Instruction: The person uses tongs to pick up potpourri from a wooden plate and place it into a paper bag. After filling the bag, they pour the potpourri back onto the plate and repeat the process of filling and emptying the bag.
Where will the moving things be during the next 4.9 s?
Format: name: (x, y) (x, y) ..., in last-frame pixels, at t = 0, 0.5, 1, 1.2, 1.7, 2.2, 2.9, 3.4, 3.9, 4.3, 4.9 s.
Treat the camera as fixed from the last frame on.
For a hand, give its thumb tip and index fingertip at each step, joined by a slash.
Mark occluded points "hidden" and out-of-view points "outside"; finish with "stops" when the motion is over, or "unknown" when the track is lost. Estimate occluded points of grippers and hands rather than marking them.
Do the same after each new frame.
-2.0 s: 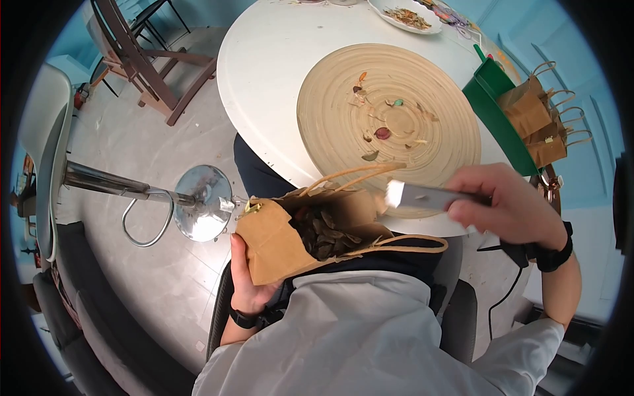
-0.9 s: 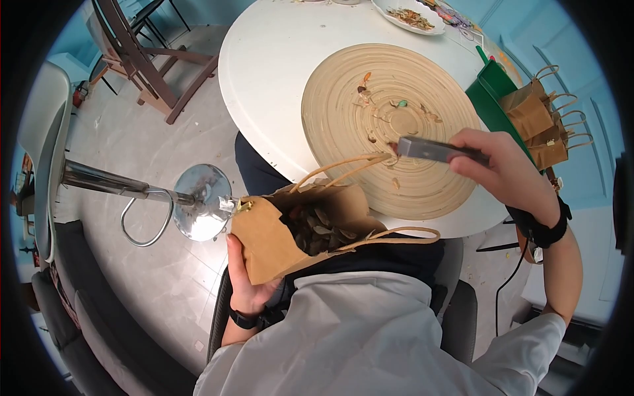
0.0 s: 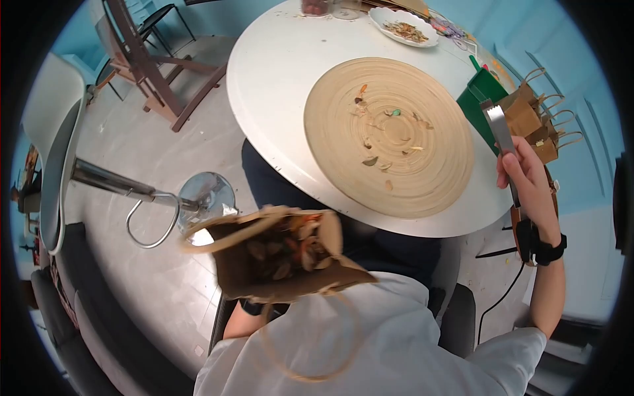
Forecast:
metal tongs: (502, 139) (543, 189) (554, 132) (570, 120) (555, 101) (494, 186) (497, 182) (499, 186) stops
round wooden plate: (389, 135) (389, 135) (389, 135) (389, 135) (389, 135) (389, 135) (389, 135) (414, 128) (415, 102) outside outside
brown paper bag with gold binder clip: (282, 255) (346, 218) (429, 225) (484, 233) (488, 197) (484, 57) (503, 83) stops
left hand: (237, 223)/(279, 205) (255, 212)/(322, 202) (301, 219)/(344, 191) (373, 272)/(372, 192) (449, 158)/(417, 158) (457, 10)/(430, 14) (504, 32)/(471, 46) (330, 83)/(313, 108) (319, 82)/(320, 92) outside/(334, 1) outside
right hand: (505, 156)/(496, 147) (523, 214)/(521, 205) (514, 194)/(523, 160) (542, 176)/(547, 144) (536, 153)/(535, 131) (484, 199)/(485, 200) (488, 190)/(487, 196) stops

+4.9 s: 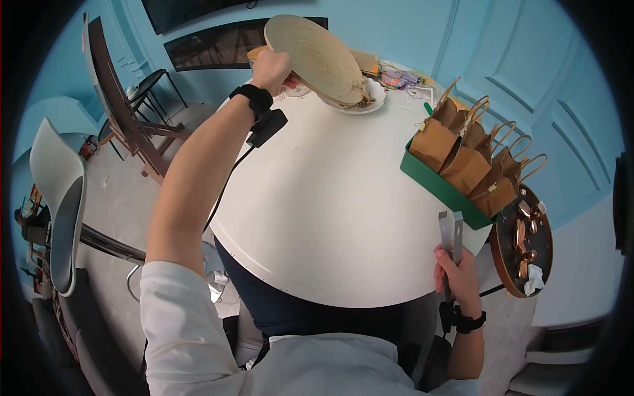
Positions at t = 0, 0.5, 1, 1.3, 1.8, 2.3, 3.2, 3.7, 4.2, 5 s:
metal tongs: (451, 245) (443, 241) (370, 40) (339, 52) (339, 60) (430, 245) (437, 249) (438, 229) (433, 268) (433, 268)
round wooden plate: (315, 60) (321, 45) (346, 27) (346, 23) (333, 20) (271, 154) (323, 227) (325, 228) stops
brown paper bag with gold binder clip: (437, 138) (437, 138) (437, 138) (437, 138) (437, 138) (437, 138) (437, 138) (437, 138) (437, 138) (420, 86)
left hand: (285, 63)/(295, 68) (301, 51)/(295, 61) (320, 50)/(311, 54) (318, 50)/(309, 52) (303, 44)/(294, 50) (217, 190)/(233, 195) (277, 265)/(294, 275) (295, 283)/(307, 293) (313, 322)/(324, 325) (303, 263)/(324, 210)
right hand: (439, 251)/(437, 256) (433, 259)/(435, 248) (356, 34)/(347, 43) (342, 46)/(334, 55) (343, 62)/(338, 71) (431, 249)/(426, 240) (438, 249)/(429, 245) (441, 241)/(456, 232) (435, 169)/(452, 157) (430, 45)/(451, 46)

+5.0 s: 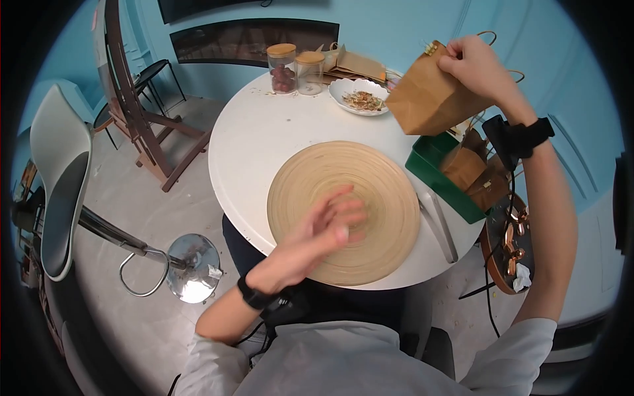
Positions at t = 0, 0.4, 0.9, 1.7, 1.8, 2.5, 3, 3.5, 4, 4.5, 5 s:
brown paper bag with gold binder clip: (434, 94) (328, 119) (300, 156) (321, 163) (322, 162) (340, 146) (339, 138) (346, 123) (320, 123) (283, 165) (291, 134)
left hand: (349, 228)/(354, 191) (262, 157)/(316, 140) (242, 154)/(288, 146) (287, 131)/(286, 146) (292, 127)/(289, 143) (344, 116)/(313, 119) (351, 102)/(318, 94) (364, 100)/(328, 78) (293, 81)/(294, 95) (231, 126)/(265, 131) (238, 88)/(275, 100)
right hand: (446, 62)/(462, 64) (352, 78)/(369, 92) (371, 160)/(354, 137) (366, 190)/(359, 179) (367, 189)/(360, 177) (387, 164)/(393, 157) (387, 160)/(392, 158) (386, 161)/(385, 157) (385, 148)/(389, 142) (356, 185)/(367, 179) (377, 166)/(381, 154)

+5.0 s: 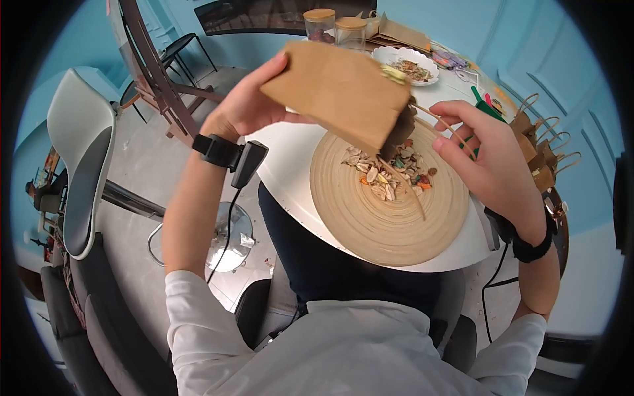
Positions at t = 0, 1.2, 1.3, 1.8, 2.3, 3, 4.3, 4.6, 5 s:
brown paper bag with gold binder clip: (342, 96) (413, 68) (401, 73) (370, 81) (302, 56) (283, 62) (298, 46) stops
brown paper bag with wooden clothespin: (523, 139) (523, 139) (523, 139) (523, 139) (521, 144) (518, 150) (487, 77) (408, 95) (378, 104)
left hand: (278, 45)/(321, 60) (354, 119)/(370, 78) (362, 135)/(388, 91) (344, 123)/(384, 110) (272, 59)/(267, 55) (262, 59)/(257, 59) (380, 77)/(406, 122) (317, 78)/(399, 101) (297, 87)/(347, 92)
right hand: (440, 140)/(444, 126) (447, 98)/(444, 107) (432, 93)/(433, 107) (400, 87)/(411, 101) (448, 86)/(462, 98) (497, 139)/(506, 146) (513, 50)/(522, 69) (440, 113)/(455, 113) (431, 184)/(431, 168)

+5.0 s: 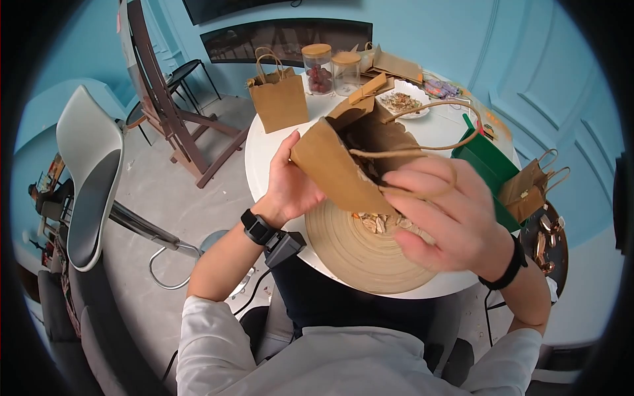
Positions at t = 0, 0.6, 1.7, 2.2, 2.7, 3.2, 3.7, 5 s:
brown paper bag with wooden clothespin: (357, 153) (348, 166) (367, 159) (369, 147) (363, 141) (354, 141) (335, 156) (345, 150)
left hand: (293, 129)/(338, 133) (295, 135)/(324, 140) (333, 128)/(339, 123) (345, 118)/(346, 103) (336, 108)/(340, 86) (317, 105)/(325, 84) (270, 105)/(302, 106) (295, 102)/(332, 97)
right hand: (408, 220)/(406, 206) (444, 185)/(439, 170) (440, 181)/(443, 186) (433, 185)/(436, 186) (430, 185)/(433, 186) (425, 189)/(428, 192) (431, 168)/(437, 164) (410, 181)/(406, 162)

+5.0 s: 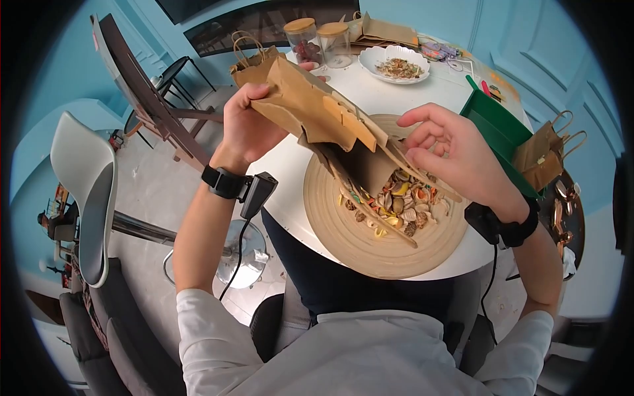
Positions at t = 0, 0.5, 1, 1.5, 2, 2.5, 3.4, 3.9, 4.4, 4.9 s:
brown paper bag with wooden clothespin: (332, 124) (334, 121) (332, 111) (298, 130) (258, 103) (272, 99) stops
brown paper bag with clothespin and binder clip: (540, 157) (540, 157) (540, 157) (540, 157) (540, 157) (540, 157) (542, 157) (544, 120) (313, 76) (275, 136)
left hand: (267, 81)/(313, 69) (268, 84)/(307, 75) (269, 93)/(299, 100) (256, 146)/(269, 115) (225, 106)/(221, 102) (244, 97)/(241, 93) (242, 119)/(236, 98) (320, 157)/(329, 137) (266, 96)/(366, 107) (238, 102)/(313, 96)
right hand: (411, 152)/(405, 130) (415, 146)/(404, 110) (382, 83)/(391, 88) (318, 97)/(327, 99) (394, 99)/(405, 99) (424, 123)/(433, 121) (573, 129)/(572, 132) (564, 52)/(559, 56) unknown

